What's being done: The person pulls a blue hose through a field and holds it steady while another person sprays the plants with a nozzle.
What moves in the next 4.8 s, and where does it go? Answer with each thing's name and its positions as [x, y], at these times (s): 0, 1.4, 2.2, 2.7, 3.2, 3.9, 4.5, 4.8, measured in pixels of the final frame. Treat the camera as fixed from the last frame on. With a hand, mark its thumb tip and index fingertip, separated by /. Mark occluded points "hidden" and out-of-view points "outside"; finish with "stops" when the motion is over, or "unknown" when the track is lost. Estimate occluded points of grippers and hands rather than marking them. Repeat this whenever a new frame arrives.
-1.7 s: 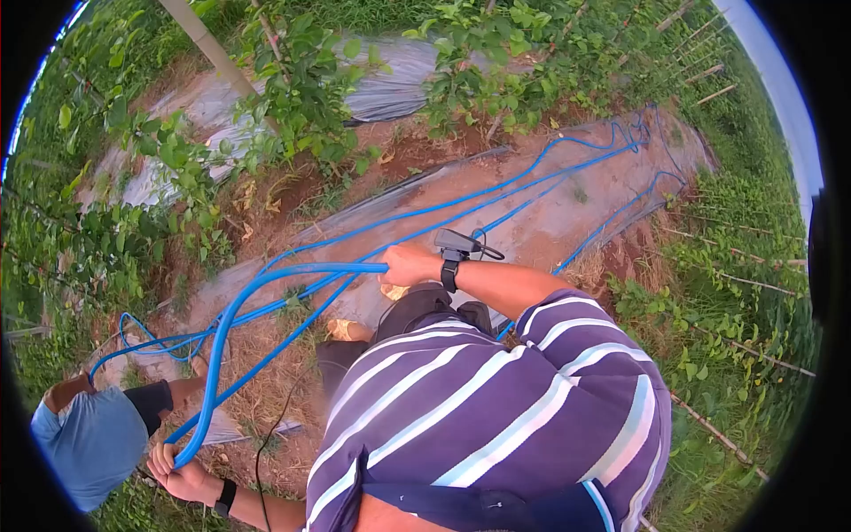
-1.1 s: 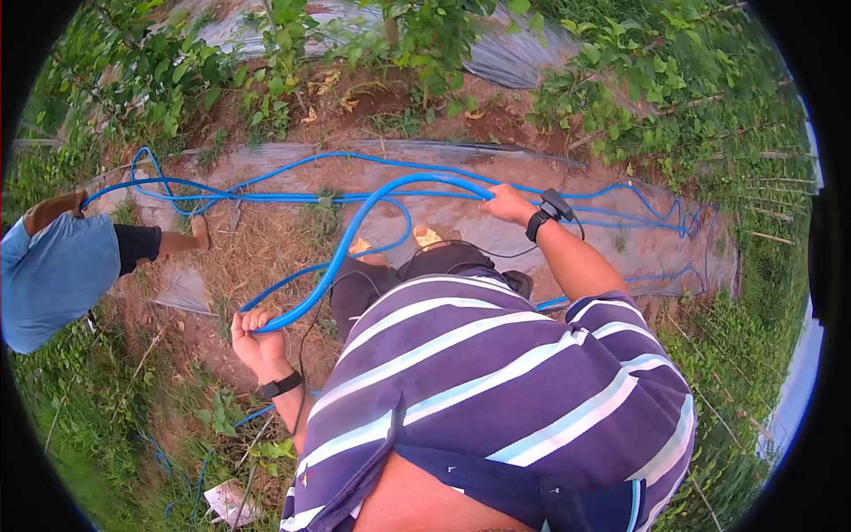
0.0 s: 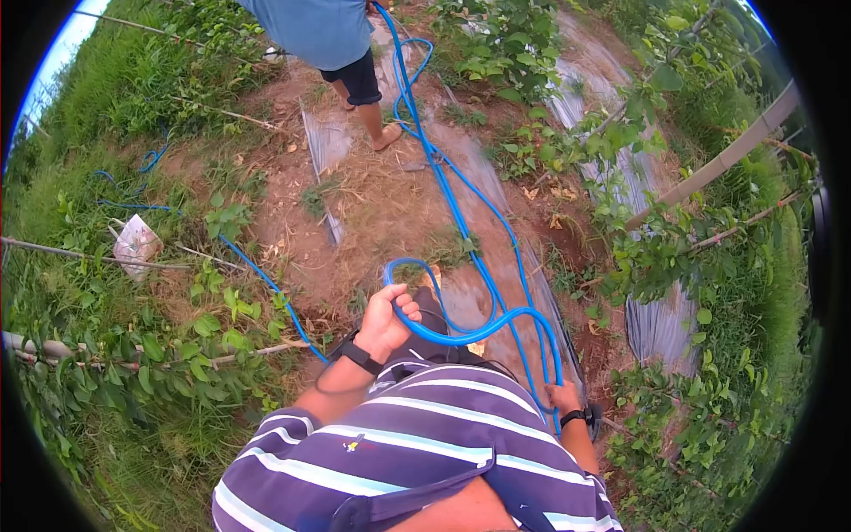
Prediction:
blue hose: [476, 335] [473, 349] [473, 346] [547, 354] [560, 384] [546, 358] [513, 345] [485, 349]
left hand: [401, 283]/[395, 296] [394, 299]/[388, 311] [394, 302]/[387, 313] [441, 286]/[435, 297] [502, 293]/[494, 302] [461, 286]/[455, 296] [412, 296]/[406, 308] [399, 303]/[393, 312]
right hand: [549, 387]/[549, 390] [540, 409]/[541, 412] [544, 403]/[547, 408] [547, 427]/[549, 431] [534, 457]/[534, 461] [539, 436]/[538, 442] [543, 418]/[545, 423] [542, 414]/[544, 417]

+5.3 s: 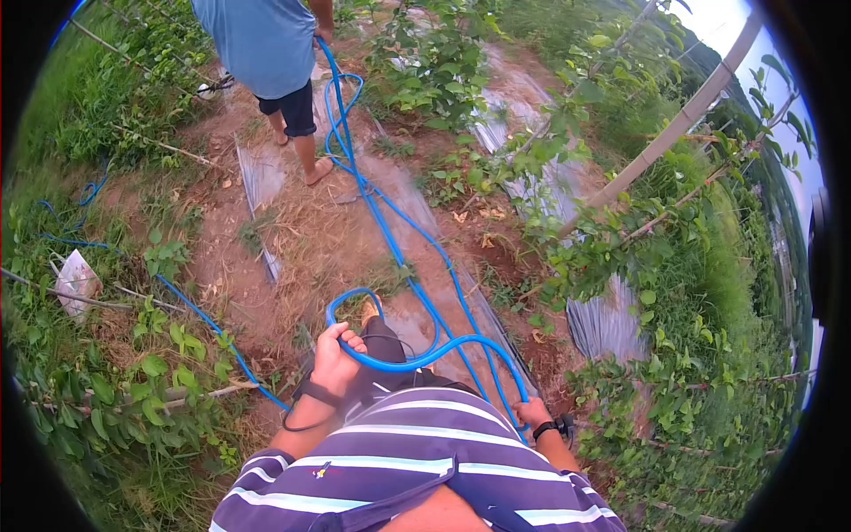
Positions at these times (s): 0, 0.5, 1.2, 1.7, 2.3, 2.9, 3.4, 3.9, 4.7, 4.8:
left hand: [345, 321]/[340, 332] [352, 321]/[347, 333] [367, 322]/[365, 330] [369, 327]/[367, 334] stops

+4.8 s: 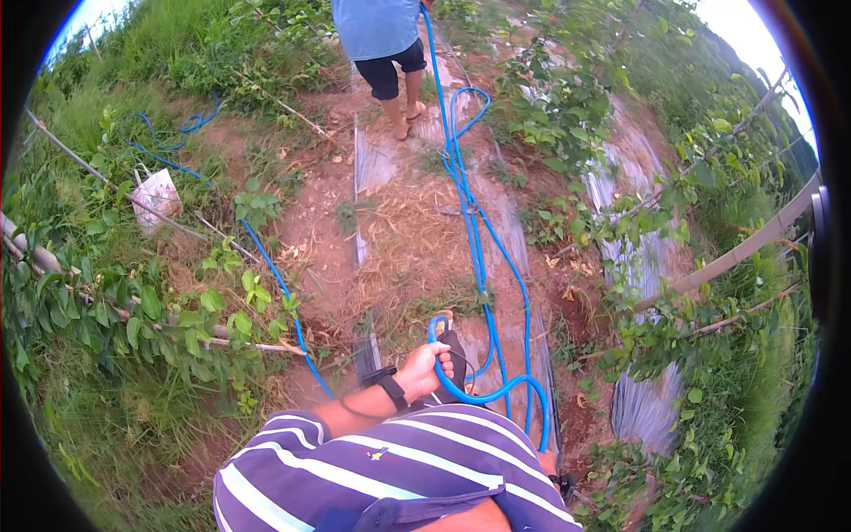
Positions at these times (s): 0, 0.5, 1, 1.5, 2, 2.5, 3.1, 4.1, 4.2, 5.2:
blue hose: [495, 395] [468, 365] [452, 352] [452, 284] [375, 70] [392, 141] [404, 134] [353, 117] [355, 113] [354, 120]
left hand: [447, 345]/[442, 351] [393, 258]/[394, 267] [359, 245]/[360, 255] [349, 225]/[346, 233] [265, 44]/[269, 43] [295, 115]/[294, 118] [334, 128]/[334, 131] [290, 179]/[294, 174] [294, 182]/[299, 178] [326, 165]/[335, 167]
right hand: [532, 452]/[532, 455] [541, 444]/[542, 446] [542, 417]/[542, 420] [547, 368]/[547, 373] [528, 146]/[531, 152] [511, 180]/[515, 181] [479, 168]/[483, 169] [439, 137]/[441, 139] [431, 122]/[432, 124] [377, 106]/[379, 107]

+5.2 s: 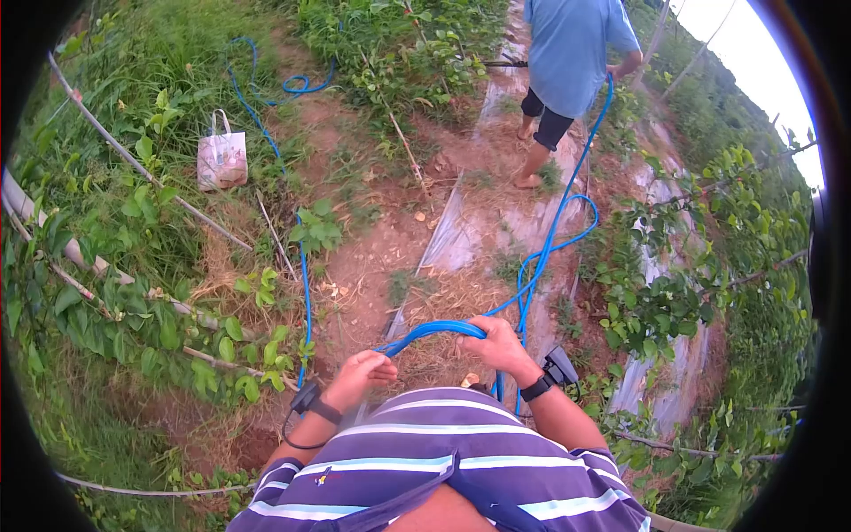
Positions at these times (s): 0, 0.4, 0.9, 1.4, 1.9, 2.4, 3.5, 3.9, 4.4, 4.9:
blue hose: [432, 327] [459, 337] [446, 346] [428, 338] [477, 383] [387, 341] [386, 340] [380, 338] [376, 339] [384, 338]
left hand: [379, 358]/[388, 364] [360, 389]/[368, 395] [399, 331]/[431, 346] [305, 299]/[322, 296] [379, 341]/[383, 345] [384, 349]/[388, 352] unknown
right hand: [463, 342]/[465, 337] [480, 346]/[483, 341] [462, 360]/[461, 349] [518, 363]/[522, 358] [514, 395]/[517, 394] [501, 403]/[503, 402] [500, 407]/[499, 405] stops

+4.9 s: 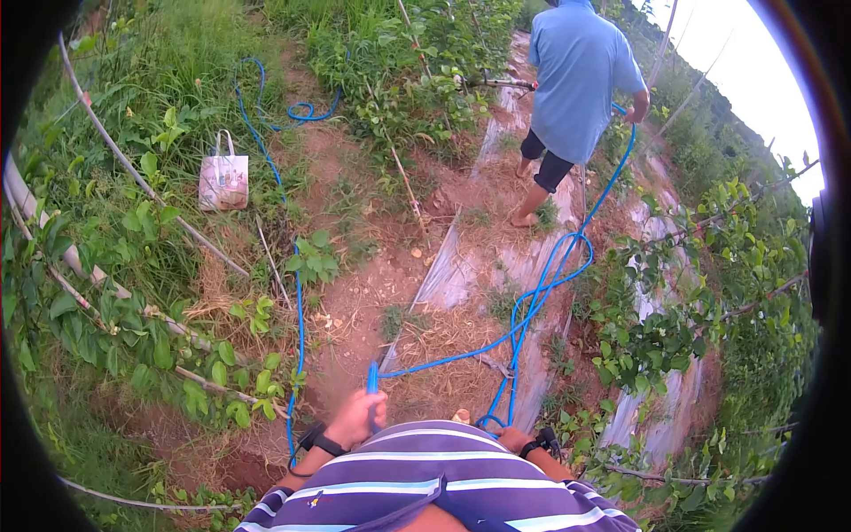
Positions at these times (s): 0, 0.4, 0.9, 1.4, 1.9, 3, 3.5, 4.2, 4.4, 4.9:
blue hose: [378, 375] [382, 374] [382, 375] [417, 425] [504, 386] [508, 354] [489, 250] [509, 259] [512, 251] [499, 252]
left hand: [382, 396]/[383, 397] [387, 395]/[389, 395] [388, 394]/[391, 396] [403, 363]/[405, 365] [512, 312]/[514, 315] [498, 270]/[500, 271] [502, 244]/[502, 246] [524, 252]/[524, 255] [525, 245]/[525, 248] [516, 242]/[516, 245]
right hand: [488, 446]/[491, 440] [492, 445]/[491, 442] [494, 446]/[495, 440] [502, 445]/[503, 440] [530, 420]/[530, 416] [544, 400]/[542, 398] [556, 358]/[559, 361] [553, 371]/[553, 373] [558, 360]/[557, 359] [553, 369]/[551, 369]

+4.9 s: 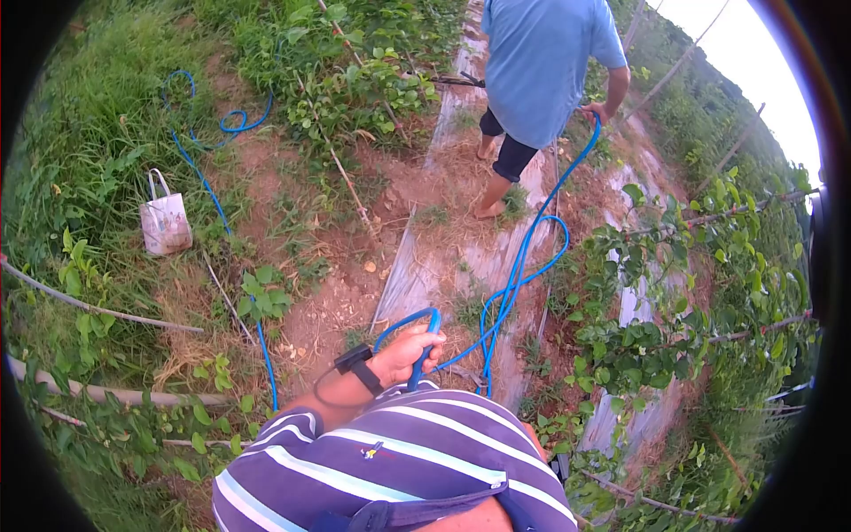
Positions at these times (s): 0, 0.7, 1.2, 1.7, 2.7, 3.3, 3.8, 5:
blue hose: [433, 322] [438, 329] [440, 331] [441, 331] [445, 401] [479, 371] [524, 352] [513, 372]
left hand: [443, 337]/[443, 340] [446, 346]/[447, 347] [447, 346]/[447, 348] [449, 347]/[450, 349] [414, 312]/[416, 311] [485, 259]/[506, 259] [625, 230]/[643, 248] [503, 315]/[501, 316]

